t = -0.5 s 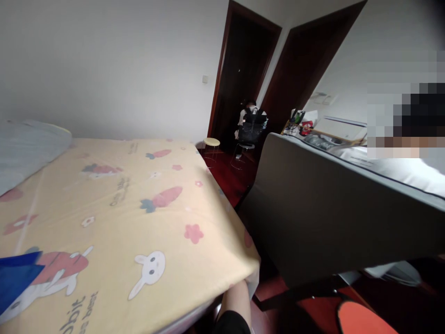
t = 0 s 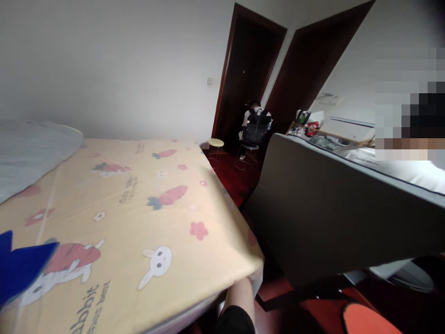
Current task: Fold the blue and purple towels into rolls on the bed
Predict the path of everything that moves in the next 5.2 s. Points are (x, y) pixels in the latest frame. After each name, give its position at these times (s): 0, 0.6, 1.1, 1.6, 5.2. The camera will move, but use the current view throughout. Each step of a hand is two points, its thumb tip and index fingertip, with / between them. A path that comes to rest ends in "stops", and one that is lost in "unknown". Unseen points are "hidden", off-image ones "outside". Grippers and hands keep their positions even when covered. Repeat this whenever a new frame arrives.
light blue towel: hidden (180, 258) (181, 267) (180, 268) (172, 270)

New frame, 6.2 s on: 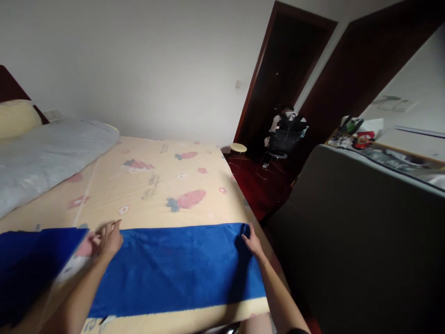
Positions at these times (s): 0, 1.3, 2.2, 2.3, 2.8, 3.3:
left hand: (125, 234)/(125, 224) (131, 294)/(133, 276) (183, 300)/(186, 279) (180, 305)/(182, 283) (142, 306)/(145, 296) unknown
right hand: (244, 234)/(247, 225) (242, 276)/(239, 264) (193, 302)/(191, 282) (195, 307)/(193, 287) (230, 293)/(226, 280) (240, 261)/(243, 249)

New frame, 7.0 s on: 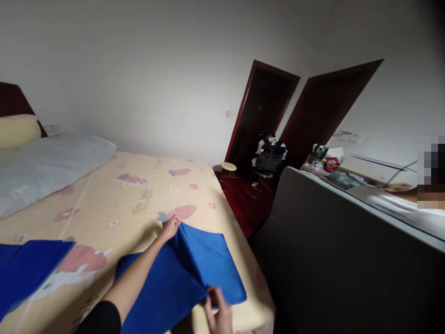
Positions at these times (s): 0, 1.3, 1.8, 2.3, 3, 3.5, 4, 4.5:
light blue towel: (182, 274) (167, 210) (163, 276) (161, 279) stops
left hand: (183, 221)/(181, 218) (117, 198)/(114, 196) outside (156, 326)/(166, 301) (131, 305)/(132, 283) (136, 289)/(138, 271) (147, 272)/(148, 257) (157, 257)/(160, 245)
right hand: (212, 289)/(210, 285) (208, 199)/(209, 199) (197, 316)/(195, 323) (160, 329)/(155, 306) (192, 294)/(191, 277) (190, 282)/(191, 269) (186, 266)/(188, 254) (173, 258)/(174, 246)

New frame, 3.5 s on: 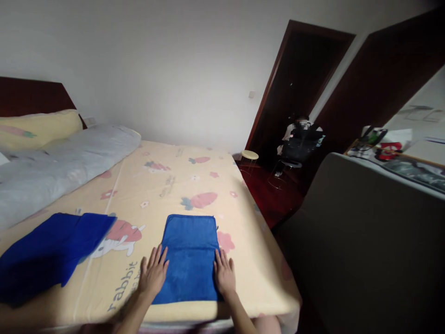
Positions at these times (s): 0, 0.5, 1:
left hand: (167, 262)/(167, 247) (175, 249)/(175, 236) (183, 237)/(185, 227)
right hand: (214, 263)/(214, 251) (209, 249)/(211, 238) (197, 239)/(198, 229)

